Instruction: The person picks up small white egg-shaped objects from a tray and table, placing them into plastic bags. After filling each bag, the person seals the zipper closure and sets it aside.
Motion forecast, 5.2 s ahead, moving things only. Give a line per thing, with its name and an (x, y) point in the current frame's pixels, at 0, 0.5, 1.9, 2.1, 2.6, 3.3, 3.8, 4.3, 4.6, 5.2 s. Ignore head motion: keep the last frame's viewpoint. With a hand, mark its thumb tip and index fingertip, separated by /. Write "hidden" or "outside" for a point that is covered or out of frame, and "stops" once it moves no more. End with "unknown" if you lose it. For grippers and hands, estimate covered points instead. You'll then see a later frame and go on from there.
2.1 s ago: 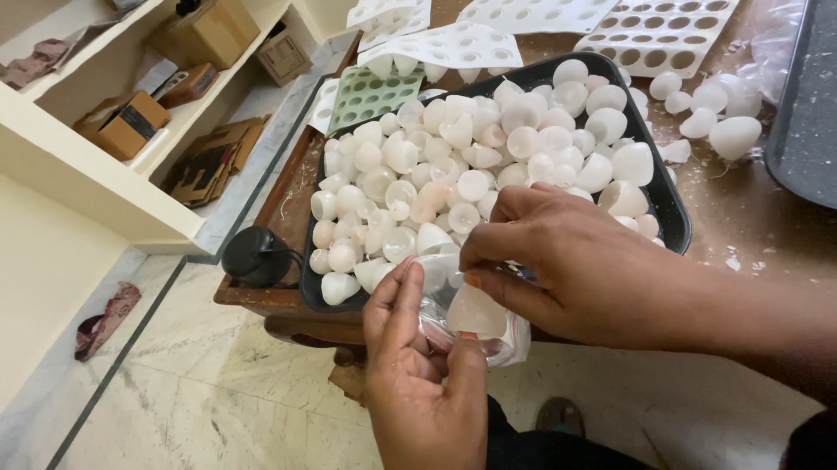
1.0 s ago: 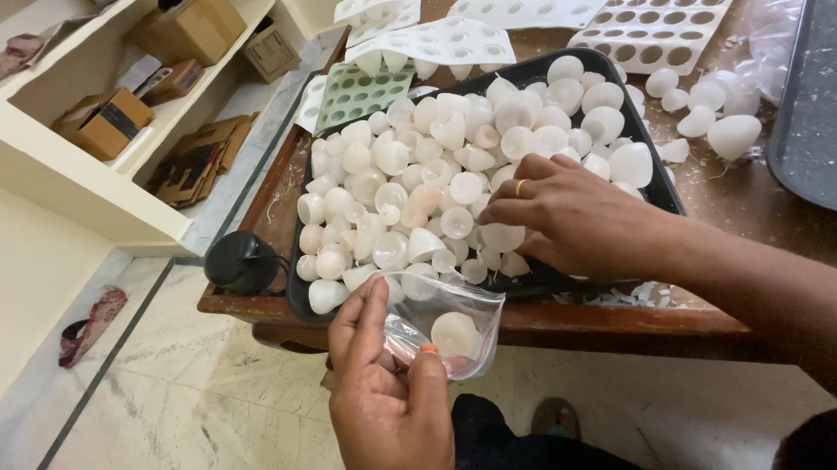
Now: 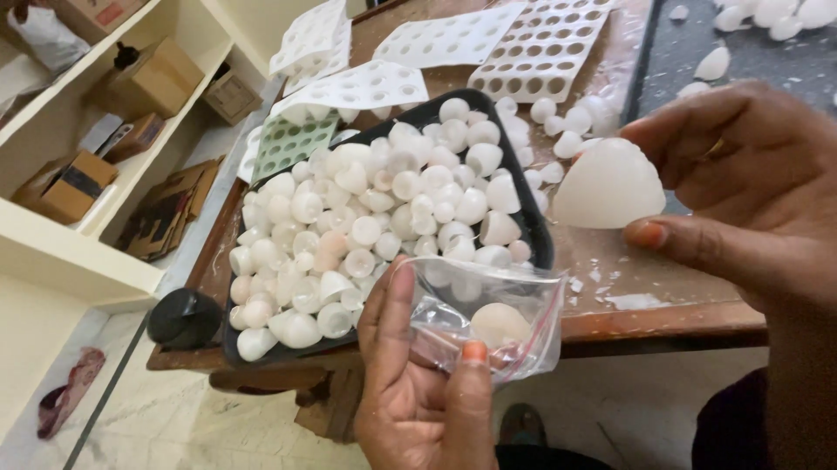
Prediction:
small clear zip bag with red seal: (487, 320) (623, 220) (587, 254) (594, 257) (620, 231) (559, 218) (575, 221) (592, 252) stops
peach-tinted egg-shaped shell: (500, 329) (644, 227) (597, 247) (600, 253) (637, 235) (580, 221) (589, 232) (602, 248) stops
large white egg-shaped shell: (608, 185) (720, 125) hidden (620, 275) (650, 262) (607, 246) (621, 256) (638, 267) (628, 269) (628, 266)
left hand: (467, 352)/(404, 268) (616, 213)/(551, 165) (556, 260)/(546, 259) (535, 251)/(530, 257) (631, 284)/(516, 207) (584, 267)/(553, 223) (599, 255)/(574, 226) (543, 249)/(544, 235) (515, 246)/(525, 234) (538, 248)/(538, 240)
right hand: (629, 225)/(637, 137) (738, 180)/(749, 93) (613, 302)/(591, 269) (650, 294)/(647, 253) (673, 203)/(667, 189) (608, 284)/(591, 171) (610, 274)/(588, 196) (634, 229)/(609, 194) (641, 207)/(619, 196) (644, 194)/(627, 199)

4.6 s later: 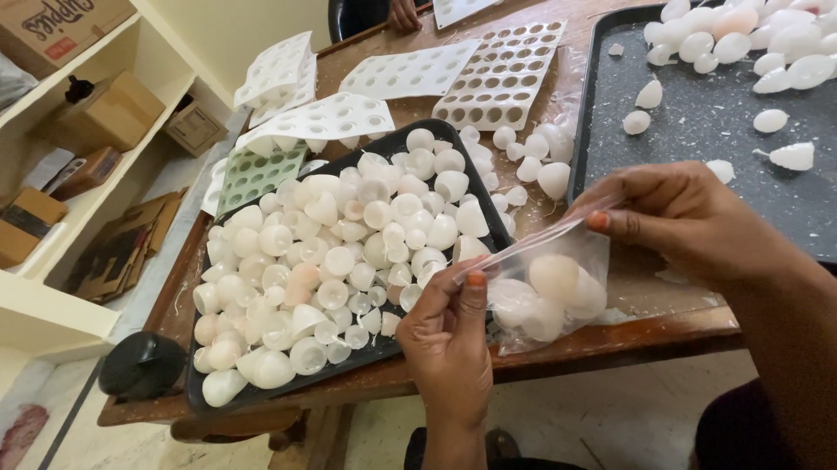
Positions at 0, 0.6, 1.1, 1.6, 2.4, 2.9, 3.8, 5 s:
small clear zip bag with red seal: (543, 285) (547, 282) (550, 280) (550, 299) (545, 299) (541, 299) (544, 306) (545, 306)
peach-tinted egg-shaped shell: (555, 277) (557, 278) (556, 279) (566, 292) (561, 288) (557, 286) hidden hidden
left hand: (478, 277)/(488, 265) (500, 279)/(500, 271) (503, 280)/(488, 263) (527, 290)/(510, 262) (517, 288)/(488, 251) (501, 289)/(463, 252) (525, 297)/(494, 259) (529, 299)/(480, 245)
right hand: (593, 237)/(573, 227) (593, 226)/(579, 230) (585, 269)/(575, 234) (568, 296)/(567, 275) (557, 288)/(558, 274) (564, 280)/(569, 269) (549, 306)/(552, 290) (545, 304)/(550, 291)

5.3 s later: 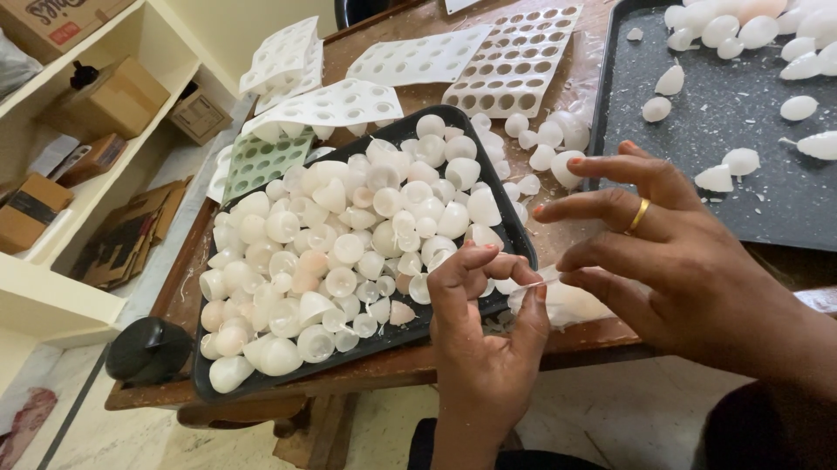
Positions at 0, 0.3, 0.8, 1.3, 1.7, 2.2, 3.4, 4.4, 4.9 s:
small clear zip bag with red seal: (562, 300) (562, 300) (566, 297) (565, 295) (568, 299) (567, 304) (573, 314) (578, 314) (584, 316)
peach-tinted egg-shaped shell: (575, 302) (575, 302) (576, 301) (579, 300) (583, 306) (585, 309) (592, 322) stops
left hand: (539, 292)/(492, 248) (544, 296)/(489, 235) (539, 296)/(485, 233) (534, 296)/(490, 240) (541, 299)/(501, 238) (552, 302)/(503, 232) (562, 309)/(532, 236) (567, 305)/(548, 245) (568, 306)/(548, 238)
right hand: (566, 297)/(573, 280) (565, 294)/(571, 279) (572, 292)/(580, 273) (584, 290)/(593, 272) (578, 297)/(589, 283) (576, 301)/(585, 289) (576, 319)/(587, 306) (589, 311)/(604, 301) (591, 311)/(602, 295)

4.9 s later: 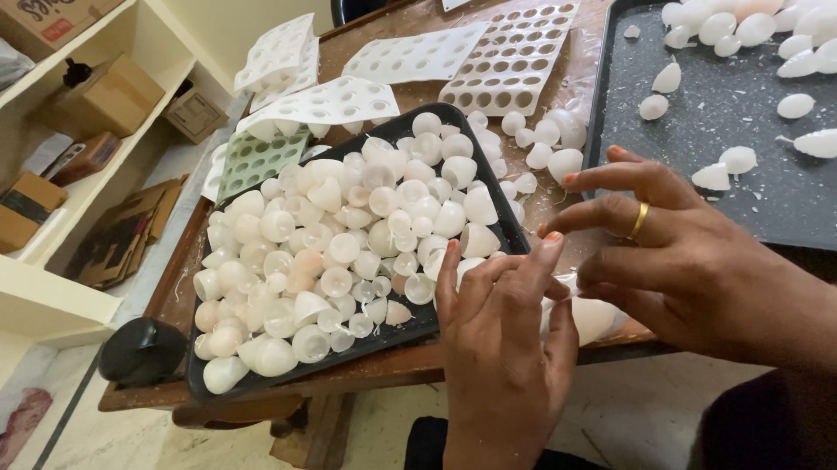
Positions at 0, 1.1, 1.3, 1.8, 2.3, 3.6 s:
small clear zip bag with red seal: (579, 313) (575, 310) (574, 311) (574, 311) (572, 315) (617, 249)
peach-tinted egg-shaped shell: (592, 317) (589, 316) (587, 317) (583, 317) hidden (641, 253)
left hand: (564, 304)/(543, 235) (559, 302)/(537, 239) (558, 303)/(534, 239) (551, 304)/(528, 236) (561, 308)/(536, 235) (423, 295)/(386, 256)
right hand: (586, 309)/(598, 292) (600, 297)/(620, 277) (608, 294)/(621, 274) (599, 282)/(600, 264) (580, 316)/(564, 292) (669, 197)/(677, 190)

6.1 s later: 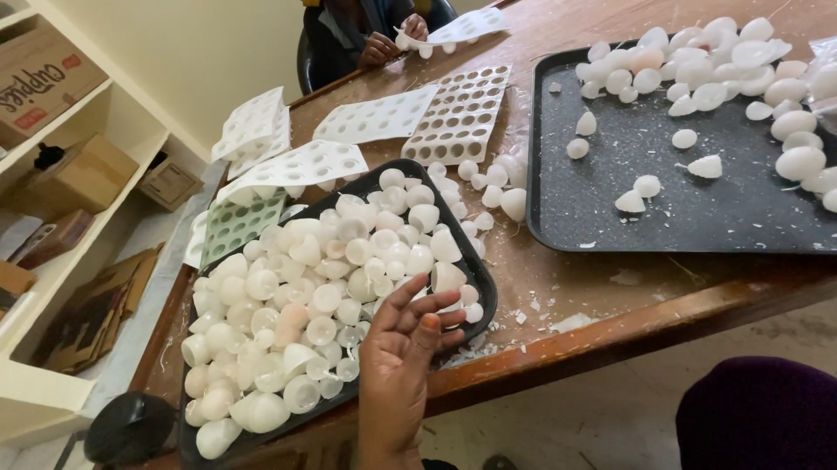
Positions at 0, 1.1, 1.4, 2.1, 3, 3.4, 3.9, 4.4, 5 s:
crinkled clear plastic bag: hidden (503, 130) (480, 136) (460, 326) (460, 313) (456, 317) (462, 296) (457, 305) (539, 430)
left hand: (444, 312)/(437, 277) (431, 313)/(426, 275) (432, 312)/(426, 275) (440, 331)/(412, 298) (398, 359)/(377, 363) (411, 379)/(379, 320) (419, 362)/(370, 317) (397, 359)/(382, 335) (429, 401)/(417, 378)
right hand: (714, 219)/(712, 195) (506, 88)/(497, 90) (502, 92)/(495, 97) (501, 354)/(474, 296) (520, 292)/(495, 238) (516, 303)/(490, 232) (520, 287)/(504, 213) (533, 260)/(521, 204) (492, 369)/(471, 328)

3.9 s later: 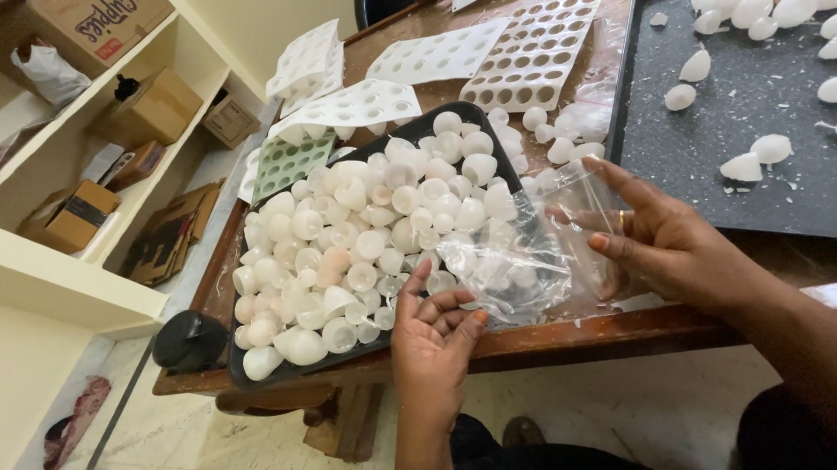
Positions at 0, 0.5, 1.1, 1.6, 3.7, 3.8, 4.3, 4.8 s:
crinkled clear plastic bag: (530, 251) (525, 260) (607, 398) (589, 308) (420, 332) (418, 346) (509, 398) (593, 392)
white egg-shaped shell: (500, 202) (500, 202) (500, 202) (500, 202) (500, 202) (500, 202) (506, 199) (512, 278)
left hand: (479, 314)/(428, 263) (455, 308)/(440, 282) (488, 354)/(478, 329) (480, 328)/(464, 314) (362, 351)/(322, 343) (358, 361)/(334, 352) (454, 378)/(477, 354) (552, 343)/(553, 328)
right hand: (601, 247)/(590, 162) (621, 217)/(613, 152) (560, 330)/(536, 285) (611, 228)/(598, 257) (798, 79)/(772, 58) (705, 114)/(681, 94) (524, 222)/(491, 183) (537, 279)/(509, 205)

